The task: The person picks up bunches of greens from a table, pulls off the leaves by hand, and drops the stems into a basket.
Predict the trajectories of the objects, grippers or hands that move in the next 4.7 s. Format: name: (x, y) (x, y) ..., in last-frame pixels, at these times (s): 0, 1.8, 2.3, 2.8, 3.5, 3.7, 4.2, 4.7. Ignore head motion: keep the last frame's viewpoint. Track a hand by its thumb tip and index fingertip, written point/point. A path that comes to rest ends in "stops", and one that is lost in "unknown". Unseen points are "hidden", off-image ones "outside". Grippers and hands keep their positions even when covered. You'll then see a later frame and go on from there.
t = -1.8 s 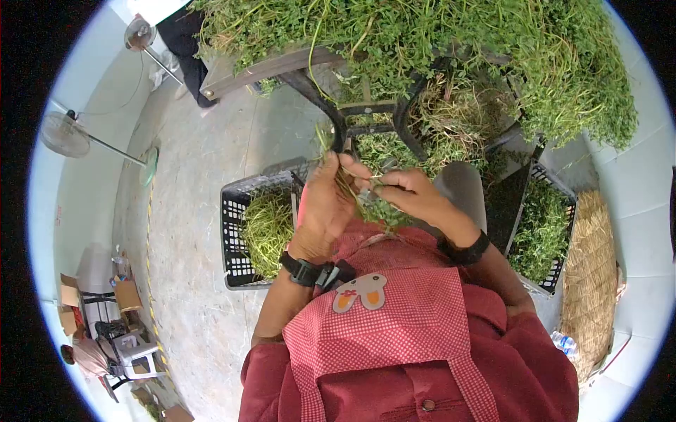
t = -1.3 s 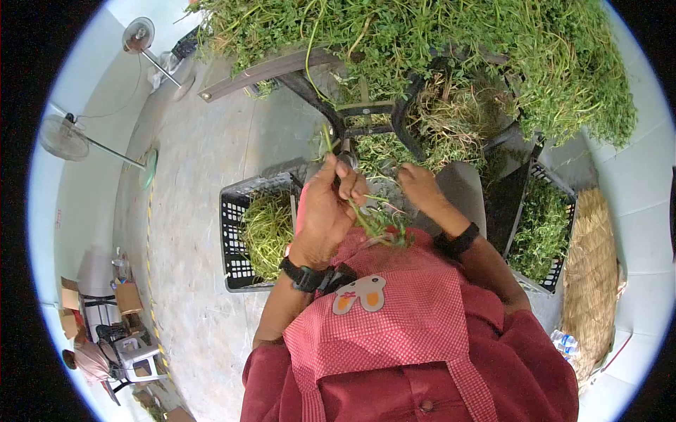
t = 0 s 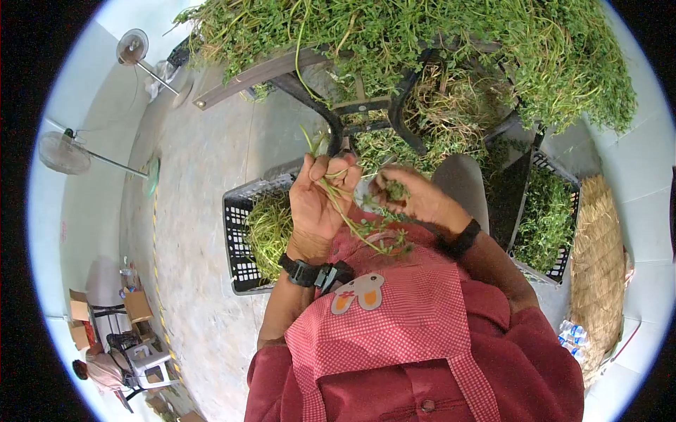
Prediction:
bunch of leafy green stems: (344, 213) (344, 214) (348, 219) (349, 221) (331, 202) (336, 204) (334, 207) (327, 201)
left hand: (305, 155)/(315, 178) (295, 154)/(302, 187) (308, 157)/(310, 189) (316, 157)/(320, 193) (275, 152)/(286, 184) (279, 153)/(290, 184) (273, 151)/(286, 185) (275, 151)/(293, 182)
right hand: (384, 188)/(371, 181) (366, 206)/(358, 225) (363, 226)/(357, 230) (353, 216)/(356, 220) (369, 191)/(368, 197) (357, 213)/(359, 218) (375, 198)/(369, 210) (368, 215)/(370, 222)

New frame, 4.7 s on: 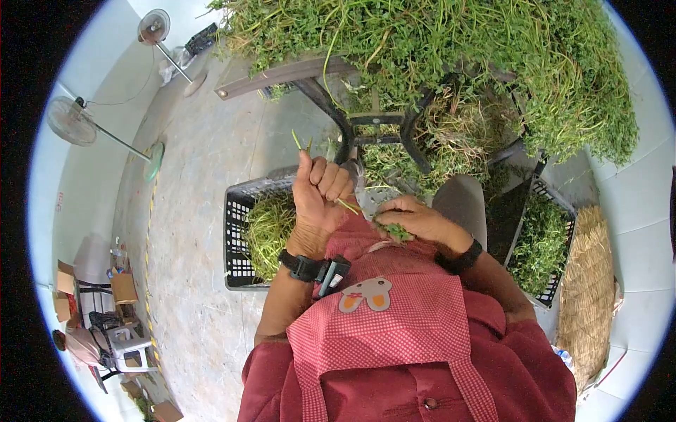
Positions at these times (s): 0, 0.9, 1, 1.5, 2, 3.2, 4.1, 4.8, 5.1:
bunch of leafy green stems: (344, 204) (289, 170) hidden hidden hidden hidden hidden hidden hidden
left hand: (300, 149)/(313, 181) (294, 165)/(303, 164) (268, 175)/(275, 175) (264, 212)/(268, 210) (296, 200)/(301, 200) (309, 200)/(315, 200) (316, 203)/(322, 205) (330, 190)/(338, 192) (355, 160)/(365, 160)
right hand: (378, 222)/(379, 229) (531, 201)/(530, 205) (528, 174)/(523, 175) (462, 32)/(461, 30) (416, 8)/outside (431, 45)/(423, 25) (464, 5)/(465, 1) (503, 43)/(488, 11) (469, 63)/(454, 23)

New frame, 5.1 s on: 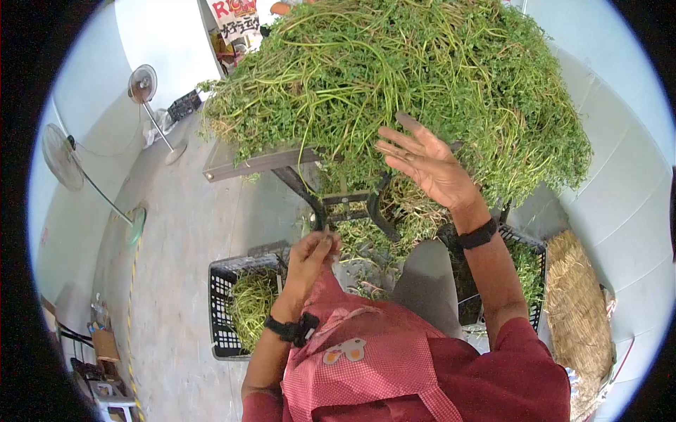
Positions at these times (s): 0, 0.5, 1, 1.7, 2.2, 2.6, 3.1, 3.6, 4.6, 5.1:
bunch of thin green sprigs: hidden hidden hidden hidden hidden (411, 137) (350, 232) (353, 243) (341, 252) (336, 266)
left hand: (328, 241)/(336, 241) (361, 234)/(363, 221) (352, 256)/(359, 258) (354, 261)/(359, 264) (355, 265)/(362, 264) (351, 259)/(357, 257) (338, 237)/(345, 229) (344, 243)/(352, 235) (314, 236)/(324, 231) (315, 239)/(330, 242)
right hand: (409, 156)/(399, 118) (380, 178)/(367, 156) (372, 114)/(381, 89) (402, 150)/(402, 135) (383, 134)/(401, 121) (416, 150)/(418, 145) (364, 241)/(364, 229) (357, 244)/(355, 244) (346, 264)/(346, 272) (357, 266)/(355, 275)

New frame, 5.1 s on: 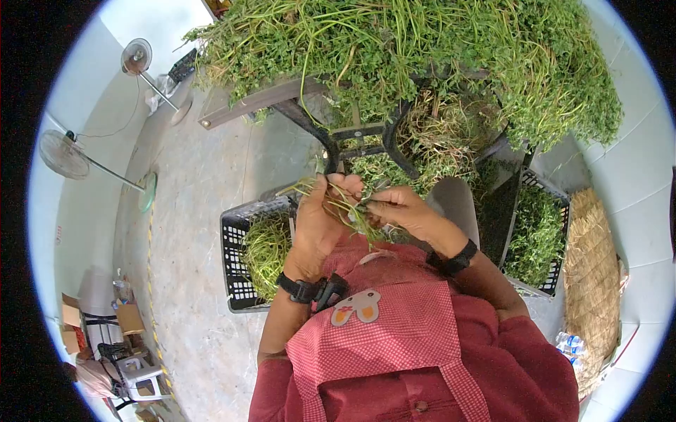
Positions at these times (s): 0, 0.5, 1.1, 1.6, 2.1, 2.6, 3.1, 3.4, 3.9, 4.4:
bunch of thin green sprigs: (344, 207) (340, 205) (331, 204) (334, 204) (341, 215) (342, 222) (342, 223) (344, 219) (343, 221) (332, 207)
left hand: (319, 176)/(338, 179) (318, 175)/(338, 177) (299, 172)/(316, 184) (306, 174)/(323, 181) (315, 172)/(327, 190) (307, 176)/(314, 191) (303, 176)/(315, 191) (308, 178)/(321, 192) (304, 176)/(313, 193) (316, 178)/(328, 195)
right hand: (369, 207)/(367, 217) (365, 211)/(365, 202) (398, 176)/(392, 174) (364, 210)/(362, 214) (360, 217)/(363, 219) (387, 190)/(383, 194) (364, 227)/(366, 241) (363, 224)/(365, 225) (376, 211)/(373, 215) (364, 227)/(371, 228)

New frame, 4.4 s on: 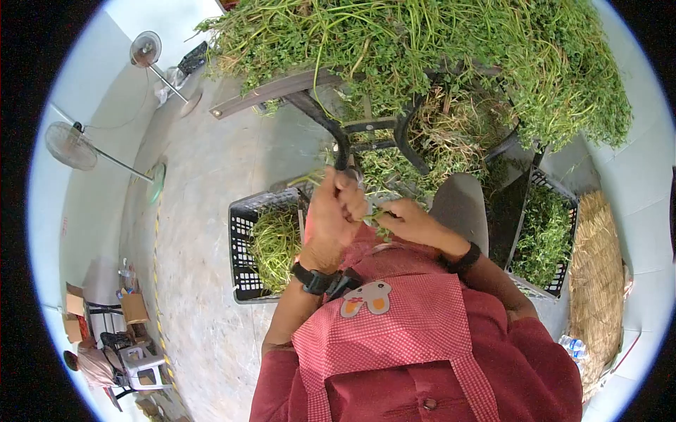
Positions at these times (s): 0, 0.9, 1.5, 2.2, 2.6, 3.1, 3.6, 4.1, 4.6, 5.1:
bunch of thin green sprigs: (343, 198) (389, 200) (402, 208) (401, 218) (393, 215) (392, 209) (335, 188) (220, 210) hidden hidden
left hand: (328, 168)/(340, 186) (403, 209)/(404, 223) (380, 179)/(405, 192) (408, 207)/(411, 210) (401, 199)/(403, 202) (395, 201)/(396, 198) (342, 192)/(344, 189) (231, 213)/(236, 216) (229, 226)/(215, 224) (286, 210)/(285, 204)
right hand: (374, 219)/(381, 220) (388, 183)/(389, 179) (409, 171)/(398, 177) (404, 176)/(397, 176) (406, 174)/(401, 176) (392, 186)/(398, 181) (476, 164)/(482, 161) (556, 206)/(554, 205) (527, 163)/(524, 158) (444, 5)/outside

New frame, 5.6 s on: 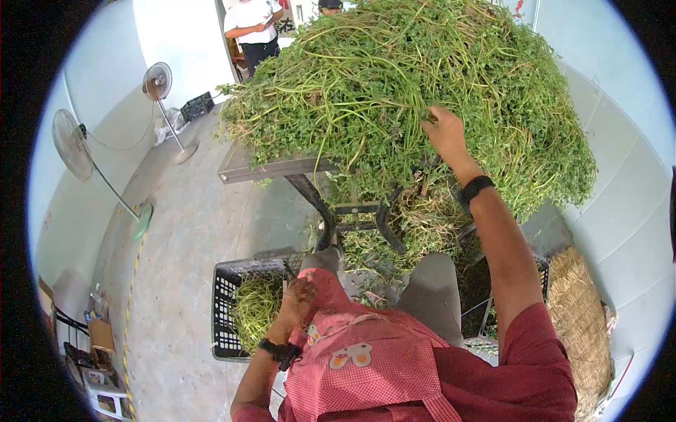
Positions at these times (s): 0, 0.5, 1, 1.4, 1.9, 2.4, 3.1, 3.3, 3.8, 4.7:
leafy sprig with reddish stem: hidden hidden hidden (415, 118) (404, 102) (377, 154) (348, 241) (346, 252) (361, 268) (359, 273)
left hand: (312, 294)/(312, 286) (319, 296)/(318, 289) (322, 296)/(320, 292) (323, 297)/(321, 294) (326, 297)/(324, 292) (359, 223)/(362, 194) (326, 233)/(339, 230) (318, 241)/(333, 237) (357, 261)/(364, 264) (352, 260)/(363, 263)
right hand: (423, 123)/(427, 109) (410, 115)/(429, 110) (437, 138)/(445, 139) (419, 125)/(426, 113) (427, 117)/(417, 122) (393, 184)/(394, 172) (402, 167)/(396, 141) (388, 201)/(386, 176) (360, 250)/(361, 243) (365, 280)/(364, 277)

